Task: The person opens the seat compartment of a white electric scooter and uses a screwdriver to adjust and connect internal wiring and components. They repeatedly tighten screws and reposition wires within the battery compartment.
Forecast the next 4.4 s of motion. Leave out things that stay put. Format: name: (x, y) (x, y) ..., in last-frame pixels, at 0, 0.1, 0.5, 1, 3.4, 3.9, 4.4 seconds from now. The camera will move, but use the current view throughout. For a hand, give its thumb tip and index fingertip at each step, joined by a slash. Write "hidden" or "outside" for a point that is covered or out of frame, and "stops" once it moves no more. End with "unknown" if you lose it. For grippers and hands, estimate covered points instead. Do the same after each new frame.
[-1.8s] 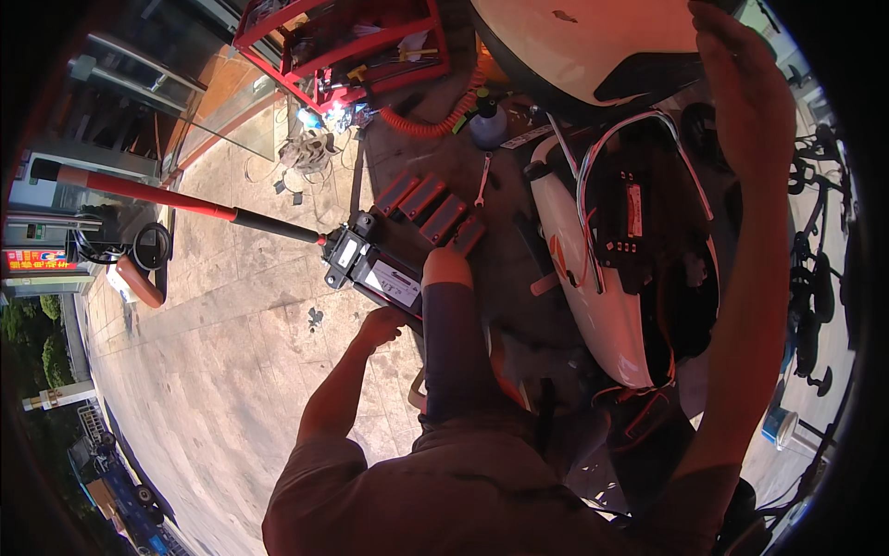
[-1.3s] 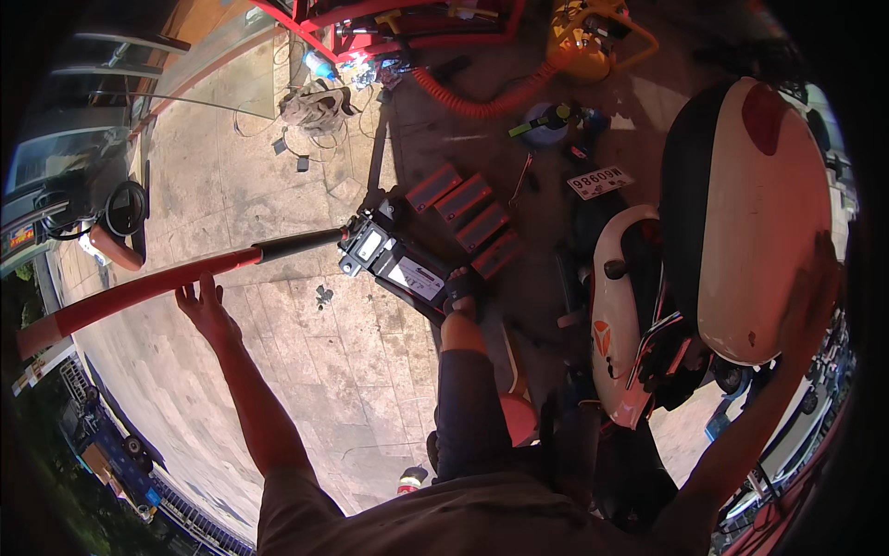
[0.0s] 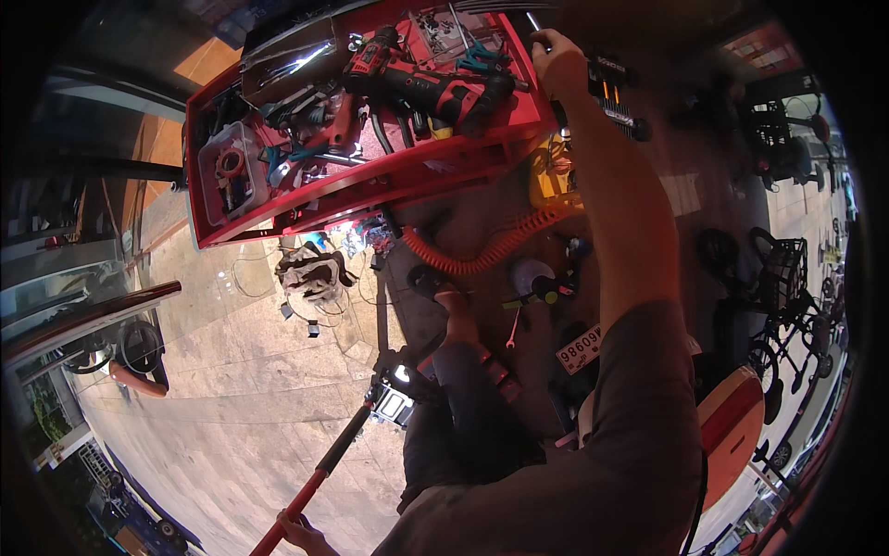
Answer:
T-handle socket wrench: (497, 6) (497, 6) (497, 4) outside hidden (683, 527) (656, 502)
black motor controller with white label: (657, 504) (657, 504) (657, 504) (657, 504) (657, 504) (657, 504) (617, 433)
left hand: (279, 512)/(282, 509) (277, 516)/(284, 514) (276, 487)/(282, 489) (260, 447)/(265, 454) (377, 511)/(365, 497) (641, 502)/(639, 492) (617, 425)/(605, 410)
right hand: (536, 38)/(534, 28) (520, 20)/(518, 6) (514, 20)/(510, 11) outside unknown

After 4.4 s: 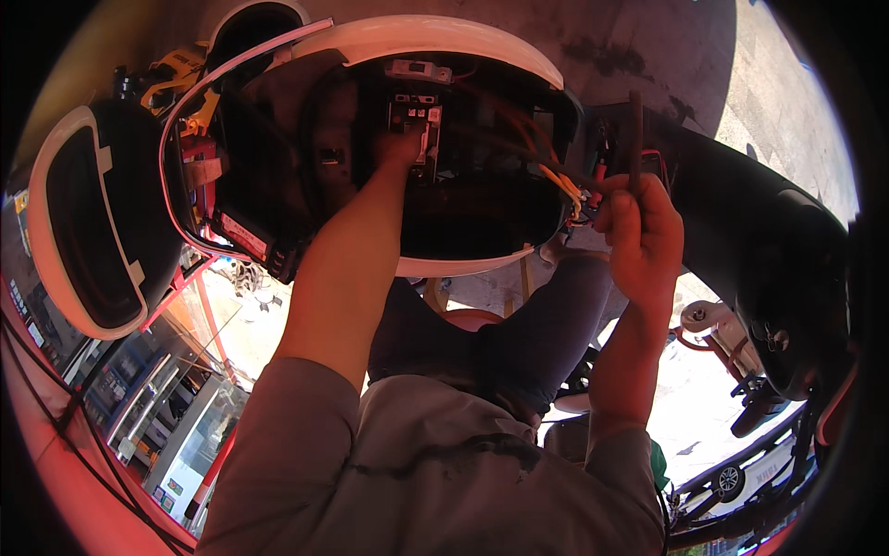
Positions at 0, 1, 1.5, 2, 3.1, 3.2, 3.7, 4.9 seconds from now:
T-handle socket wrench: (563, 170) (540, 203) (534, 210) (522, 177) (503, 156) (504, 159) (528, 154) (515, 139)
black motor controller with white label: (414, 135) (404, 139) (398, 140) (402, 141) (407, 124) (403, 121) (430, 105) (404, 114)
left hand: (427, 123)/(399, 129) (413, 152)/(395, 152) (413, 148)/(398, 153) (416, 150)/(401, 157) (419, 120)/(409, 129) (425, 116)/(416, 126) (445, 103)/(427, 101) (406, 109)/(400, 121)
right hand: (619, 196)/(607, 192) (592, 219)/(584, 220) (564, 234)/(561, 229) (584, 190)/(572, 197) (527, 113)/(553, 102) (532, 112)/(558, 99) (606, 148)/(621, 135) (623, 108)/(587, 87)

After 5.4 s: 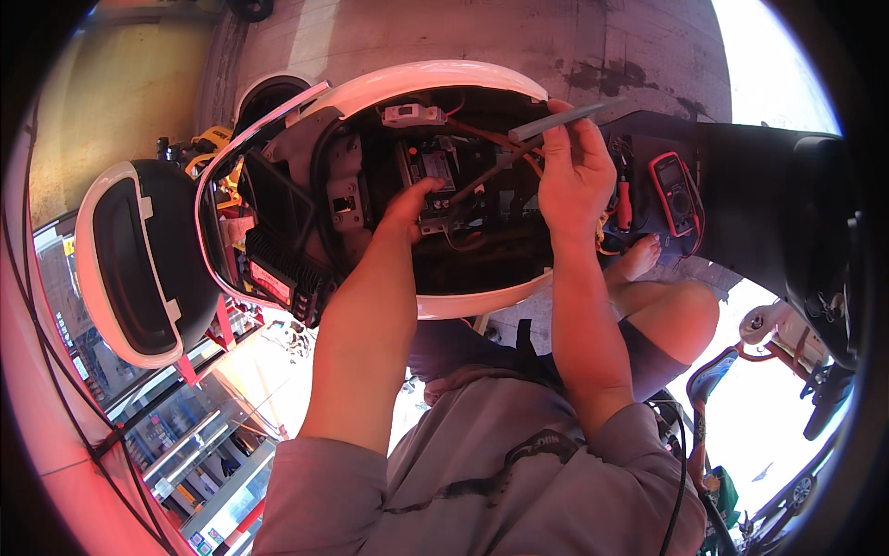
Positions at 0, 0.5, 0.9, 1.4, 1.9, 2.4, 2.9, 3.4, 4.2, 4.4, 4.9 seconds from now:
T-handle socket wrench: (506, 163) (516, 164) (519, 158) (534, 153) (525, 161) (519, 166) (521, 171) (504, 174) (502, 140) (499, 141) (482, 137)
right hand: (549, 121)/(548, 105) (539, 144)/(540, 129) (546, 133)/(543, 116) (582, 127)/(579, 120) (548, 140)/(548, 137) (543, 146)/(545, 141) (638, 145)/(578, 115) (591, 95)/(566, 123) (583, 71)/(524, 86) (529, 93)/(554, 74) (539, 102)/(506, 76)

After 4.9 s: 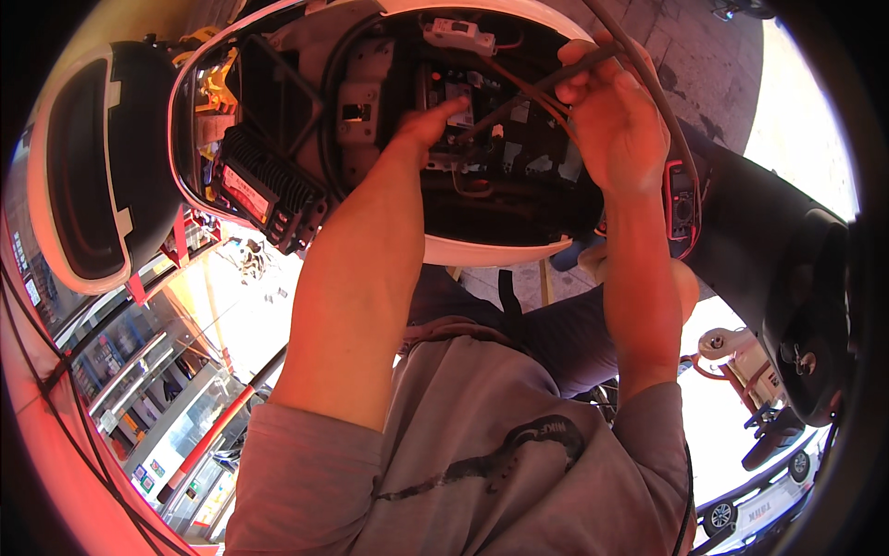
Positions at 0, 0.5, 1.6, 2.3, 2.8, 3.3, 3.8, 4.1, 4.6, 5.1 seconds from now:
T-handle socket wrench: (553, 81) (554, 81) (577, 89) (561, 94) (568, 98) (569, 94) (563, 109) (559, 116) (551, 79) (551, 83)
right hand: (633, 70)/(600, 31) (593, 50)/(589, 25) (610, 77)/(607, 61) (584, 81)/(582, 71) (600, 72)/(614, 38) (642, 51)/(637, 45) (707, 94)/(651, 95) (740, 143)/(666, 113) (558, 51)/(563, 51) (557, 71)/(560, 44)

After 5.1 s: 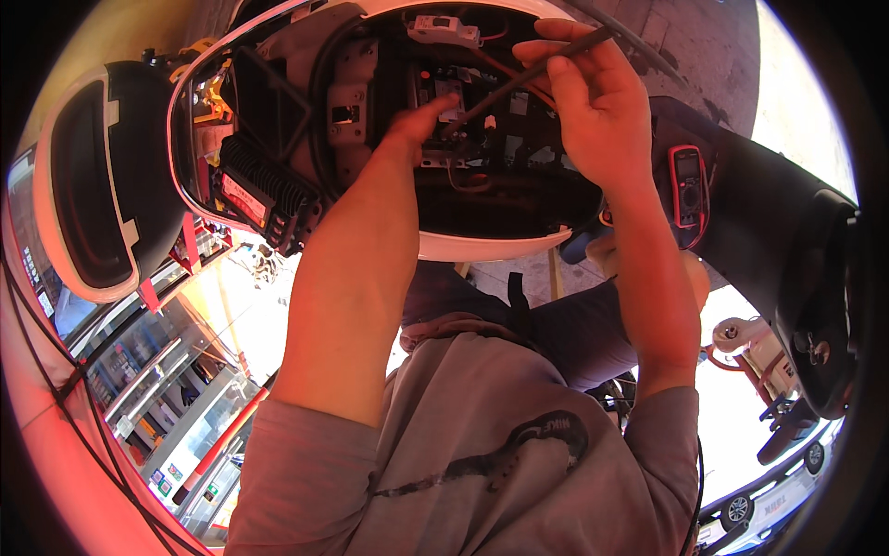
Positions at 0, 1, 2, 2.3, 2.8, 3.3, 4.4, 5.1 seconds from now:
T-handle socket wrench: (535, 69) (539, 90) (543, 87) (565, 76) (747, 139) (657, 138) hidden (656, 147)
black motor controller with white label: (444, 101) (446, 103) (446, 104) (447, 104) (436, 106) (429, 114) (440, 112) (451, 105)
left hand: (450, 100)/(438, 114) (454, 88)/(457, 104) (451, 90)/(448, 106) (446, 92)/(441, 106) (442, 90)/(442, 104) (438, 94)/(432, 109) (448, 93)/(447, 106) (454, 91)/(449, 103)
right hand: (539, 56)/(541, 30) (548, 85)/(549, 58) (569, 73)/(558, 57) (600, 62)/(588, 46) (725, 132)/(724, 128) (643, 132)/(652, 128) (563, 55)/(567, 44) (469, 141)/(476, 134)

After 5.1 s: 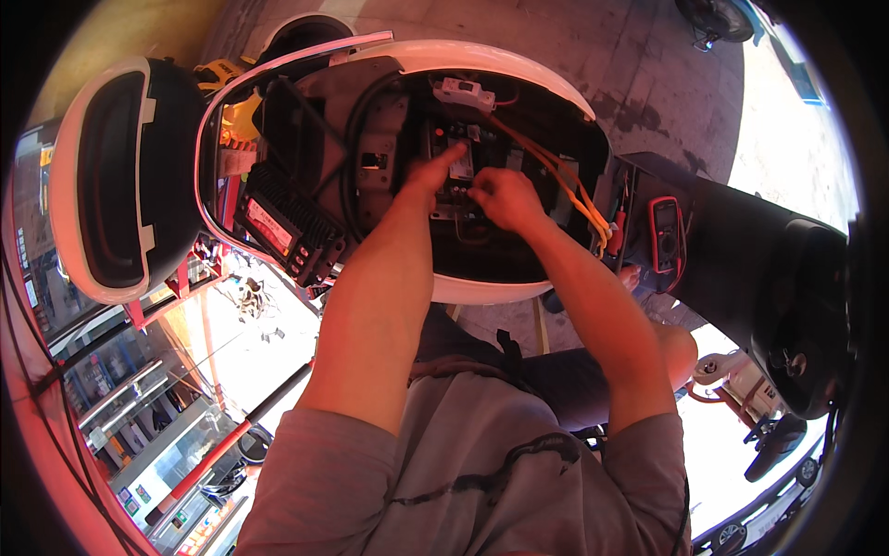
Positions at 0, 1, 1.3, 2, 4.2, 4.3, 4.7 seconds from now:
T-handle socket wrench: (629, 202) (629, 202) (629, 202) (629, 202) (539, 154) (532, 155) (531, 160)
black motor controller with white label: (456, 160) (445, 161) (437, 162) (435, 163) (441, 158) stops
right hand: (472, 195)/(479, 189) (470, 196)/(471, 190) (691, 173)/(680, 171) (617, 211)/(623, 214) (534, 157)/(541, 141) stops

